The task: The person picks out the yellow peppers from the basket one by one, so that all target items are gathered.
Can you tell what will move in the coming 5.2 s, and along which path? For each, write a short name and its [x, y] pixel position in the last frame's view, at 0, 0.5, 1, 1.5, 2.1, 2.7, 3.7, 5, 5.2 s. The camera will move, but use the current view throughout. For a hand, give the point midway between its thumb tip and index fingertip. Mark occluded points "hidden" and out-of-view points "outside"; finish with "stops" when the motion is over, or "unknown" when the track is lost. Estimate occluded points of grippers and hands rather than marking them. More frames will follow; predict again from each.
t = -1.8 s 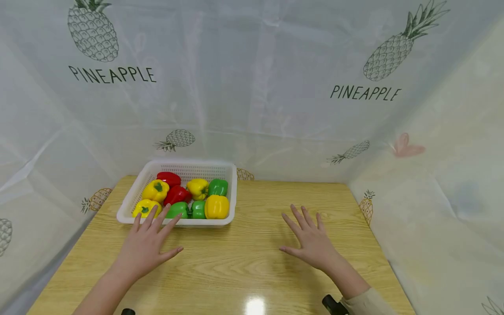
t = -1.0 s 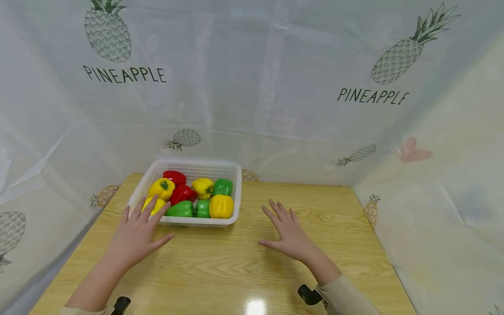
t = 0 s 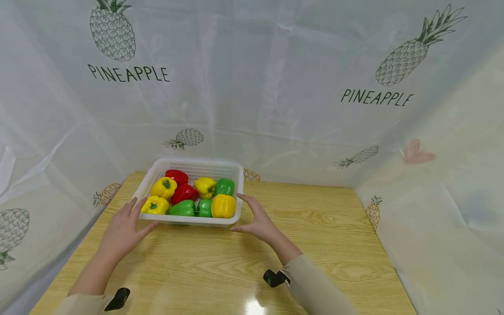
yellow bell pepper: [223, 207] [223, 207] [223, 207] [223, 207] [224, 206] [223, 207] [226, 200] [257, 192] [259, 194]
left hand: [149, 213] [139, 208] [140, 211] [138, 209] stops
right hand: [233, 213] [227, 212] [227, 208] [228, 206] [223, 207] [221, 208] [223, 199] [257, 189] [259, 191]

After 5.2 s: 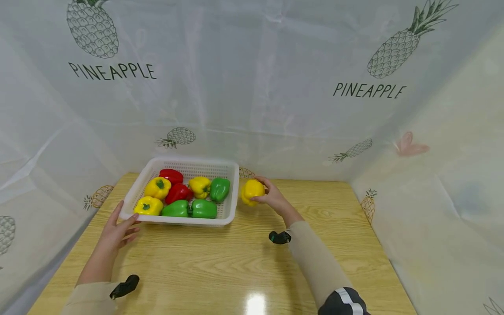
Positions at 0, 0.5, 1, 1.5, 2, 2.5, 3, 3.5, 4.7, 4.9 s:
right hand: [253, 189] [256, 190] [256, 191] [255, 192] [254, 192] [256, 191] [253, 182] [238, 176] [204, 188] [203, 187]

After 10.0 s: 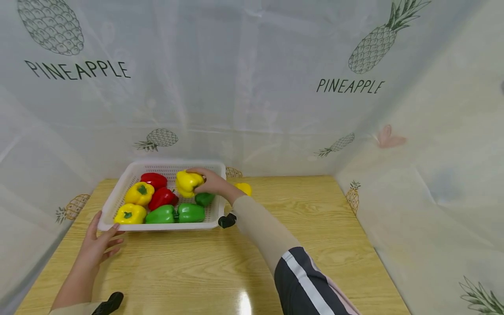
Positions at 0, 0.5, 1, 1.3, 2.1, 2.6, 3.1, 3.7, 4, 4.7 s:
yellow bell pepper: [189, 184] [202, 182] [218, 182] [231, 182] [255, 185] [265, 191] [269, 193] [269, 194] [267, 195] [265, 195]
right hand: [188, 183] [202, 183] [217, 184] [228, 183] [261, 186] [271, 191] [273, 193] [272, 193] [269, 192] [264, 193]

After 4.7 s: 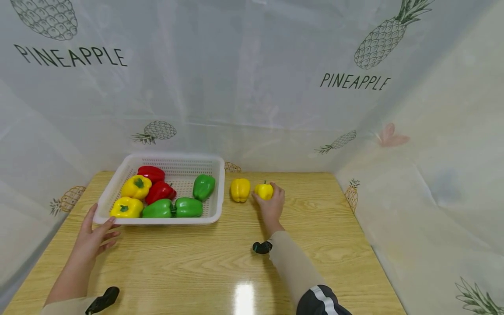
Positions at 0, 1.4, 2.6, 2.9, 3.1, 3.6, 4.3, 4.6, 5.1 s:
right hand: [263, 189] [263, 187] [240, 183] [223, 184] [214, 185] [186, 187] [152, 191] [143, 192] [133, 192]

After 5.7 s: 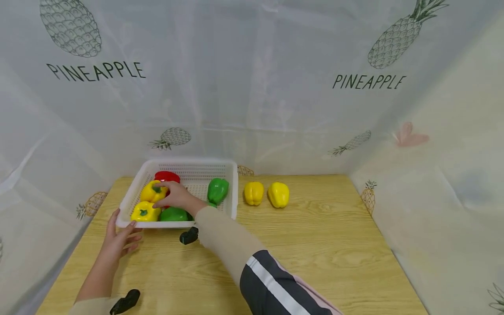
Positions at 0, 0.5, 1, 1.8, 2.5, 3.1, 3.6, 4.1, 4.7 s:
yellow bell pepper: [154, 192] [153, 192] [152, 192] [163, 196] [166, 197] [166, 197] [166, 195] [170, 189] [178, 187]
red bell pepper: hidden hidden [185, 190] [195, 188] [198, 187] stops
right hand: [149, 198] [148, 198] [148, 200] [154, 194] [164, 198] [165, 199] [164, 194] [167, 186] [176, 183]

